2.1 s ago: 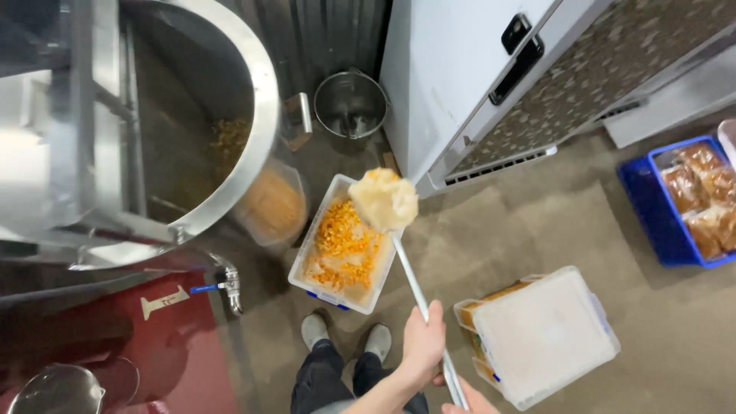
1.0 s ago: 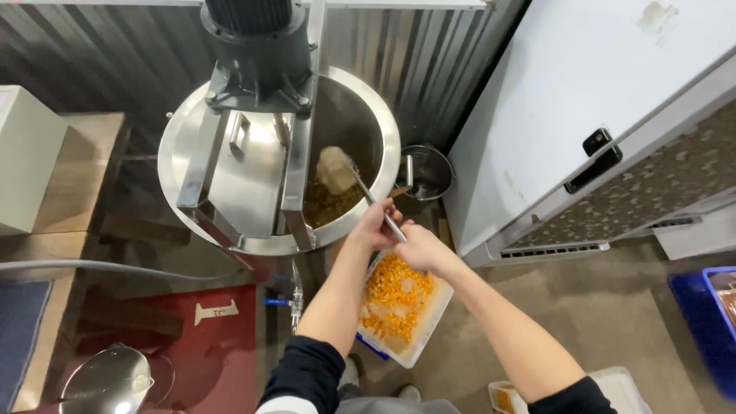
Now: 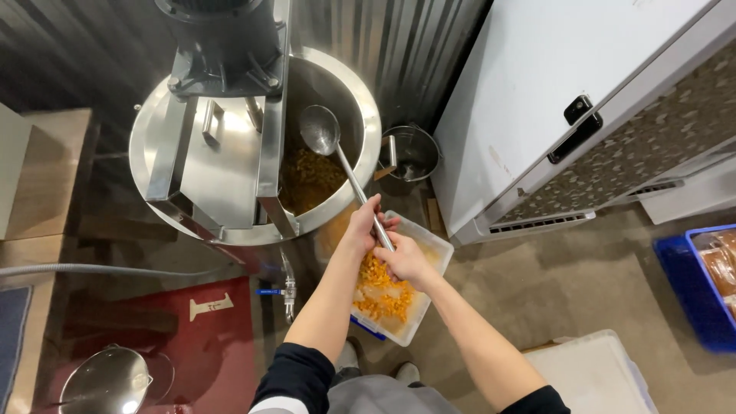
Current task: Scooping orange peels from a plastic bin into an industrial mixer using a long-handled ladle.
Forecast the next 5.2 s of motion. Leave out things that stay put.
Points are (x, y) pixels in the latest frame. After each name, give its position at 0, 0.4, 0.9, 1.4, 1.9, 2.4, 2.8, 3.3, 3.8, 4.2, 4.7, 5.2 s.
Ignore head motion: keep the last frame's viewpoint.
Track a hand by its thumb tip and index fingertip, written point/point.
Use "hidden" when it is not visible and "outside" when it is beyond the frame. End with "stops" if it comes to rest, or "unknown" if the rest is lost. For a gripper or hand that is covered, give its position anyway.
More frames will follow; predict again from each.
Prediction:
long-handled steel ladle: (354, 184) (412, 184) (437, 300) (421, 287) (403, 303) (393, 327) (411, 320) (454, 301) (516, 265) (441, 162) (358, 164) (365, 173)
left hand: (380, 194)/(380, 207) (451, 232)/(451, 245) (445, 330)/(441, 338) (388, 355)/(389, 363) (405, 315)/(410, 322) (400, 338)/(397, 348) (422, 333)/(420, 342) (474, 321)/(473, 331) (545, 289)/(533, 301) (467, 175)/(455, 192) (363, 181)/(378, 180) (367, 187)/(376, 189)
right hand: (376, 250)/(375, 243) (456, 280)/(446, 290) (445, 358)/(442, 356) (430, 324)/(429, 323) (415, 335)/(413, 330) (400, 380)/(397, 370) (422, 379)/(414, 372) (469, 380)/(467, 368) (542, 386)/(534, 374) (492, 260)/(480, 252) (384, 225)/(387, 226) (388, 227)/(389, 220)

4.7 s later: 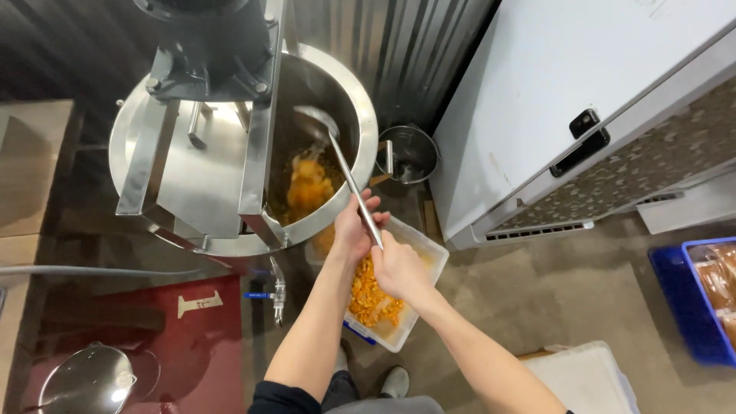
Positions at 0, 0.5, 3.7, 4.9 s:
long-handled steel ladle: (348, 176) (355, 186) (399, 323) (469, 347)
left hand: (354, 193)/(370, 192) (357, 200)/(367, 201) (342, 398)/(346, 400) (416, 356)/(419, 360)
right hand: (373, 245)/(377, 245) (377, 248)/(378, 238) (404, 363)/(405, 358) outside/(479, 409)

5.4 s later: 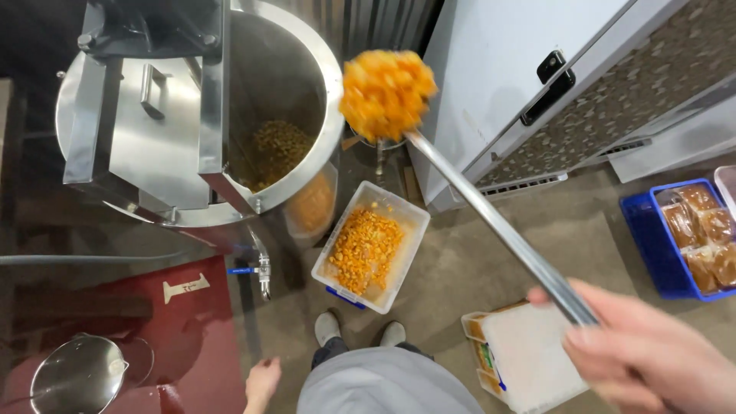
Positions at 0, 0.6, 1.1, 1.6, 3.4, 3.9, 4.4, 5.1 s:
long-handled steel ladle: (483, 209) (313, 127) (311, 114) (317, 135) (411, 250) (402, 278) (391, 305) (401, 303)
left hand: (279, 358)/(274, 363) (266, 405)/(267, 411) (265, 377)/(263, 383) (264, 392)/(265, 396) unknown
right hand: (572, 335)/(530, 304) (361, 172)/(362, 171) (369, 181)/(366, 154) (356, 186)/(349, 177) (416, 276)/(420, 274) (403, 312)/(411, 309) (399, 343)/(396, 339) (409, 347)/(408, 341)

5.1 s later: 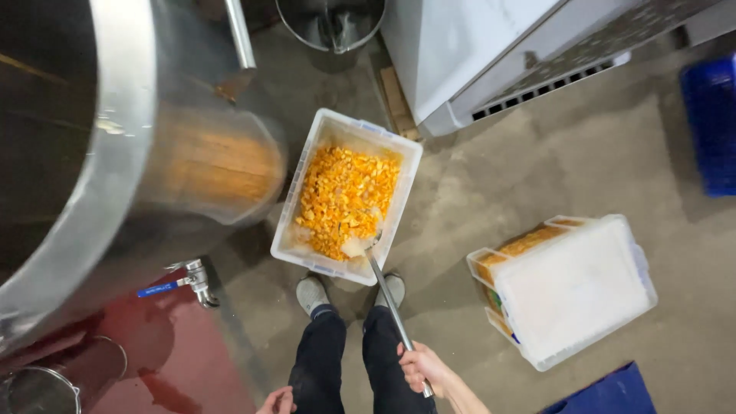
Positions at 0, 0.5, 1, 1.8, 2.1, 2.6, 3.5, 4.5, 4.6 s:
long-handled steel ladle: (389, 299) (440, 343) (358, 316) (40, 211) outside (429, 304) (381, 226) (362, 241) (355, 251)
left hand: (289, 388)/(291, 386) (255, 386)/(261, 383) (234, 408)/(236, 402) outside/(226, 412) (212, 410)/(217, 402) outside (345, 328)/(347, 329) (379, 261)/(388, 267) (367, 263)/(379, 265)
right hand: (403, 364)/(402, 355) outside unknown

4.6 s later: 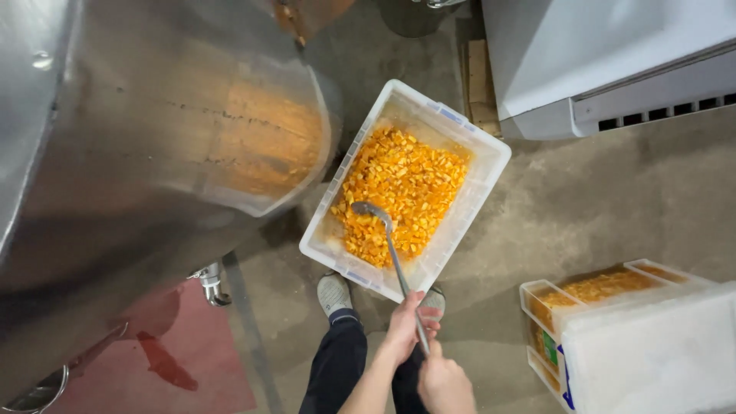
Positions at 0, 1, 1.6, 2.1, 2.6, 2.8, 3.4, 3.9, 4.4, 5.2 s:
long-handled steel ladle: (399, 271) (369, 272) (374, 280) (466, 341) hidden hidden hidden hidden outside (441, 189)
left hand: (412, 291)/(425, 294) (380, 277)/(387, 290) (382, 290)/(392, 303) (500, 397)/outside unknown
right hand: (425, 362)/(428, 338) (393, 338)/(385, 323) (405, 361)/(396, 339) unknown

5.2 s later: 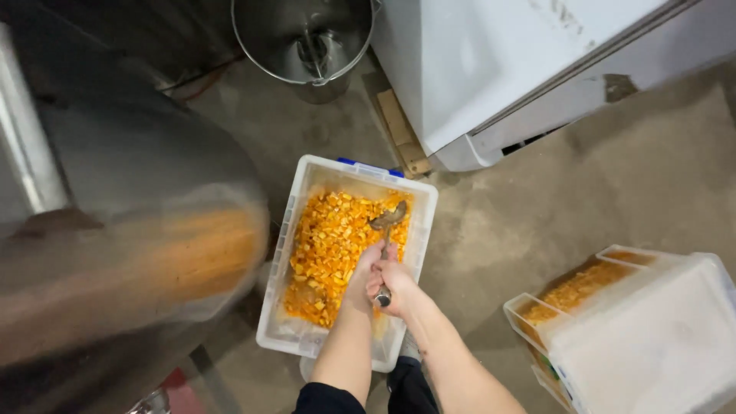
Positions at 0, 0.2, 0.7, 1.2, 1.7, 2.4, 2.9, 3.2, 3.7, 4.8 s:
long-handled steel ladle: (385, 245) (372, 244) (356, 244) (356, 247) (370, 287) outside outside outside hidden hidden
left hand: (398, 234)/(388, 248) (371, 246)/(382, 248) (358, 249)/(368, 247) (361, 262)/(371, 260) (381, 310)/(392, 309) outside outside outside unknown
right hand: (372, 273)/(374, 268) (363, 284)/(361, 282) (356, 293)/(360, 293) (372, 316)/(375, 318) (400, 375)/(395, 364) outside outside outside unknown

